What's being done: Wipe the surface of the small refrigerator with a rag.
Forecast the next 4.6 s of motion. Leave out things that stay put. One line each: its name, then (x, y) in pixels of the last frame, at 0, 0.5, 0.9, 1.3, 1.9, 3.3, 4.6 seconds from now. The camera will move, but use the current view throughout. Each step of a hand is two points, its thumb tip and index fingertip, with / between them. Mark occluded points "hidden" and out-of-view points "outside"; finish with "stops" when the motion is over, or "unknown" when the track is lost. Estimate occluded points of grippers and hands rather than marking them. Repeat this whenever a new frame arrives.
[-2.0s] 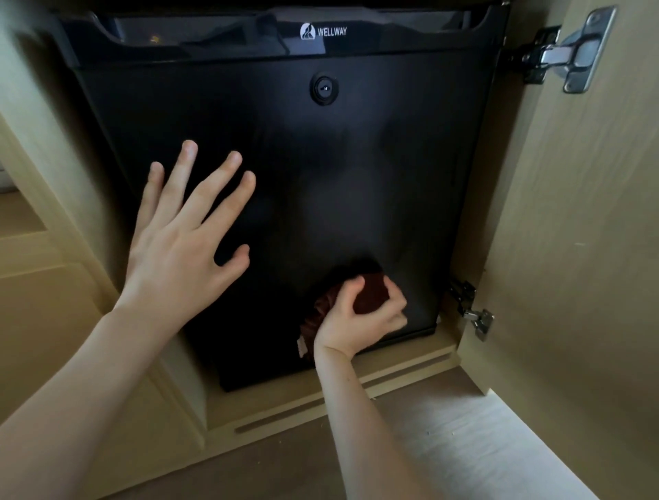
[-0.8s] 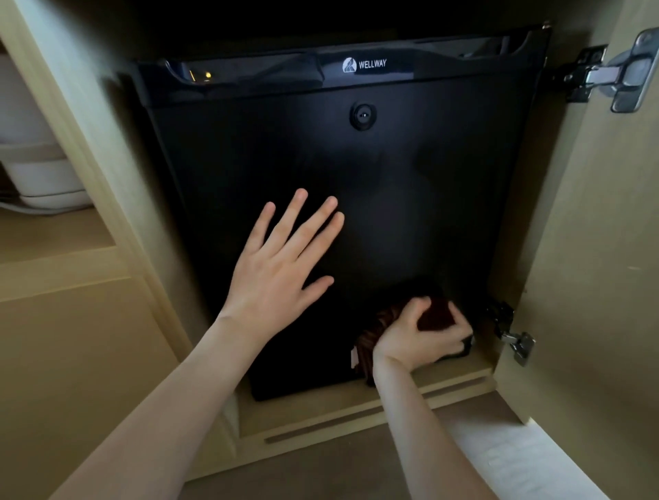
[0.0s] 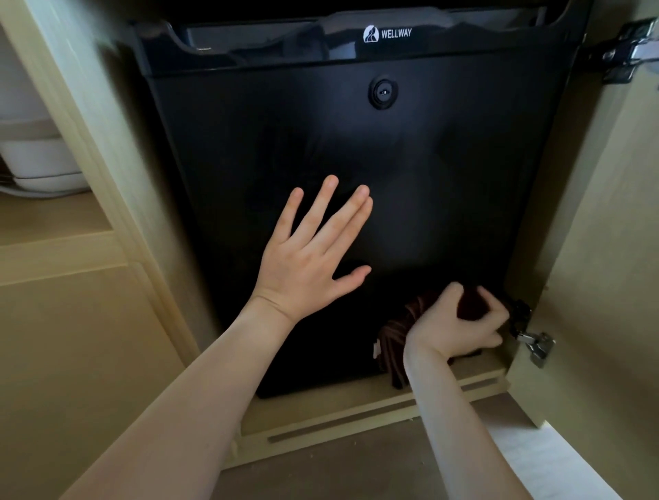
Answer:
dark brown rag: (427, 322) (436, 344) (457, 300) (457, 261) (477, 244) (409, 333) (300, 380)
left hand: (365, 254)/(361, 191) (364, 252)/(362, 190) (395, 256)/(401, 197) (396, 257)/(403, 199) (395, 256)/(402, 198) (302, 272)/(302, 221) (256, 269)/(274, 216)
right hand: (455, 282)/(477, 286) (468, 316)/(488, 323) (457, 272)/(485, 273) (456, 228)/(482, 222) (481, 207)/(511, 201) (421, 308)/(442, 312) (302, 350)/(328, 347)

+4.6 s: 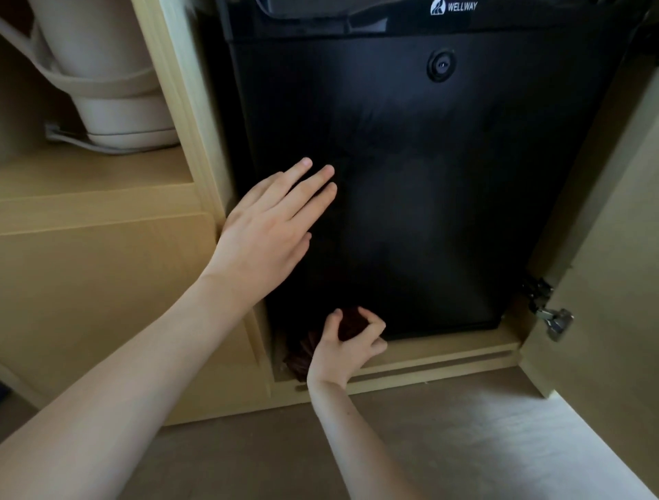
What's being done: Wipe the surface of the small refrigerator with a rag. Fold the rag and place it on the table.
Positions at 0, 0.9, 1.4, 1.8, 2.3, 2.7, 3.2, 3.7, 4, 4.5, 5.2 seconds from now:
dark brown rag: (332, 335) outside hidden hidden hidden hidden hidden hidden hidden hidden outside
left hand: (303, 230)/(325, 181) outside unknown
right hand: (334, 310)/(358, 308) (408, 466)/(456, 447) unknown

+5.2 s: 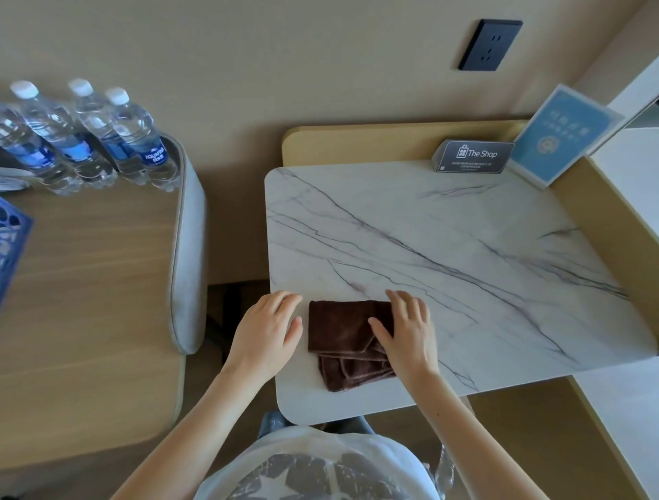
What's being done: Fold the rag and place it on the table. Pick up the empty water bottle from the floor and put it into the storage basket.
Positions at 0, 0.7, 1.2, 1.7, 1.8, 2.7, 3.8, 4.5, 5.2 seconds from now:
dark brown rag: (350, 342) (342, 294) (313, 214) (308, 189) stops
left hand: (295, 318)/(297, 300) (297, 284)/(296, 267) (286, 232)/(283, 219) (284, 230)/(280, 216) (284, 228)/(280, 216) (339, 375)/(320, 348) outside outside outside
right hand: (373, 318)/(389, 295) (328, 299)/(323, 274) (302, 213)/(301, 194) (303, 196)/(306, 182) (310, 202)/(313, 191) (369, 356)/(369, 334) outside outside outside

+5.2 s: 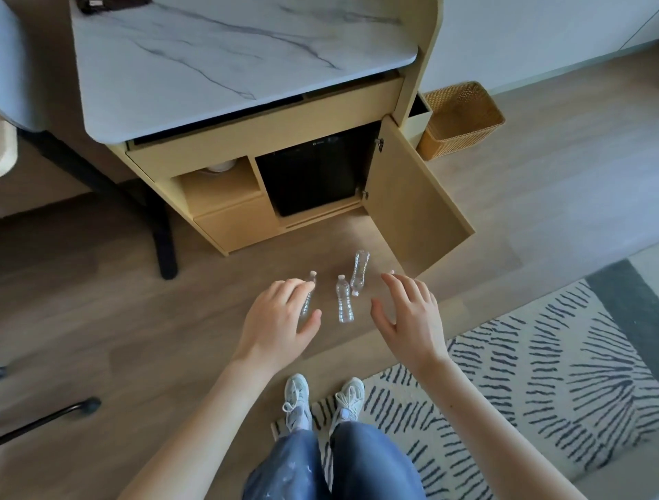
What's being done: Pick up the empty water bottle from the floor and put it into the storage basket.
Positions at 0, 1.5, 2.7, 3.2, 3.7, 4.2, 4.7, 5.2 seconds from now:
empty clear plastic bottle: (308, 296) (308, 296) (290, 285) (260, 217) (276, 226) (467, 249) outside outside
empty clear plastic bottle: (344, 299) (344, 299) (362, 268) (381, 202) (397, 226) (583, 323) outside outside
left hand: (315, 310)/(310, 289) (311, 308)/(299, 293) (301, 312)/(282, 288) (281, 274)/(244, 227) (291, 284)/(256, 228) (457, 319)/(445, 242) outside outside
right hand: (378, 299)/(385, 280) (337, 310)/(346, 294) (352, 296)/(369, 265) (361, 265)/(415, 214) (372, 278)/(407, 252) (526, 364)/(587, 354) outside outside

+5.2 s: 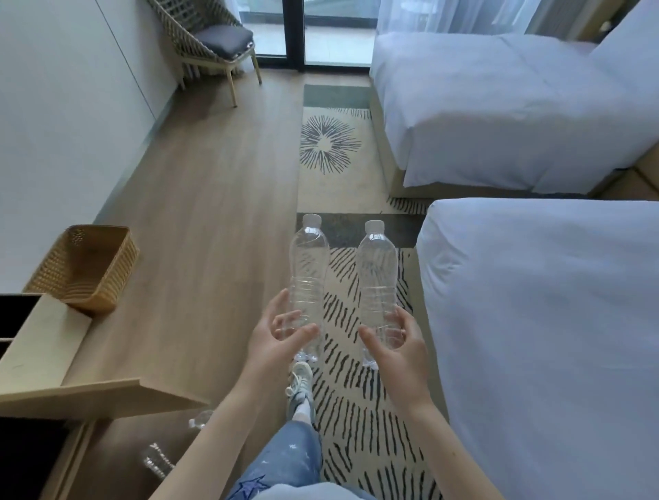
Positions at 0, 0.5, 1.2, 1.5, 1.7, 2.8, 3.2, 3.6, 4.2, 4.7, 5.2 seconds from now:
empty clear plastic bottle: (309, 286) (285, 109) (226, 43) (181, 58) (145, 69) outside outside outside (11, 252) (33, 269) (37, 275)
empty clear plastic bottle: (377, 291) (331, 116) (252, 46) (199, 63) (163, 72) outside outside outside (33, 248) (49, 265) (54, 270)
left hand: (319, 328)/(290, 286) (294, 144)/(277, 130) (242, 74)/(219, 71) (205, 93)/(177, 91) (173, 103)/(145, 104) outside outside outside (48, 261)/(32, 274) (68, 280)/(48, 287) (71, 286)/(52, 294)
right hand: (358, 328)/(388, 302) (322, 146)/(342, 140) (258, 69)/(263, 64) (213, 84)/(212, 78) (181, 93)/(177, 86) (3, 110)/outside outside outside (53, 256)/(49, 253) (71, 276)/(60, 270) (71, 281)/(61, 275)

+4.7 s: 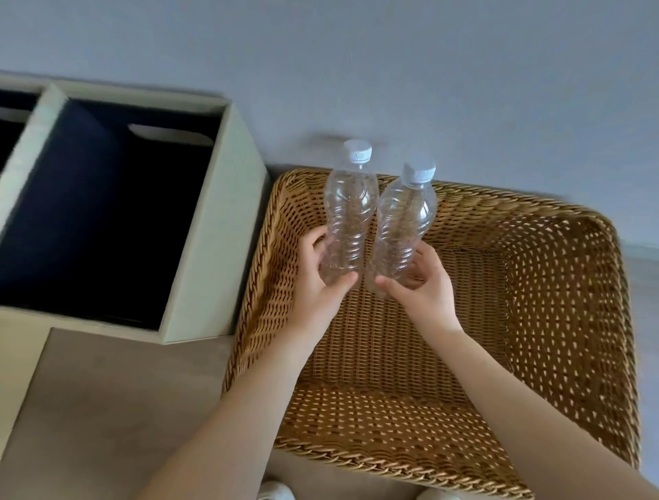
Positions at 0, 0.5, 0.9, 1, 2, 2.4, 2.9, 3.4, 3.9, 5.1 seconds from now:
empty clear plastic bottle: (348, 216) (342, 216) (340, 226) (337, 231) (339, 242) (346, 248) (346, 248) (346, 248) (346, 248) hidden
empty clear plastic bottle: (402, 227) (393, 229) (393, 236) (402, 239) (399, 240) (408, 245) (408, 245) (408, 245) (408, 245) hidden
left hand: (357, 277)/(331, 231) (353, 269)/(328, 231) (353, 271)/(330, 238) (353, 272)/(330, 240) (349, 275)/(317, 243) (352, 315)/(317, 278) unknown
right hand: (374, 280)/(400, 238) (368, 267)/(393, 233) (369, 269)/(394, 237) (370, 269)/(395, 241) (376, 273)/(397, 243) (392, 305)/(428, 266) unknown

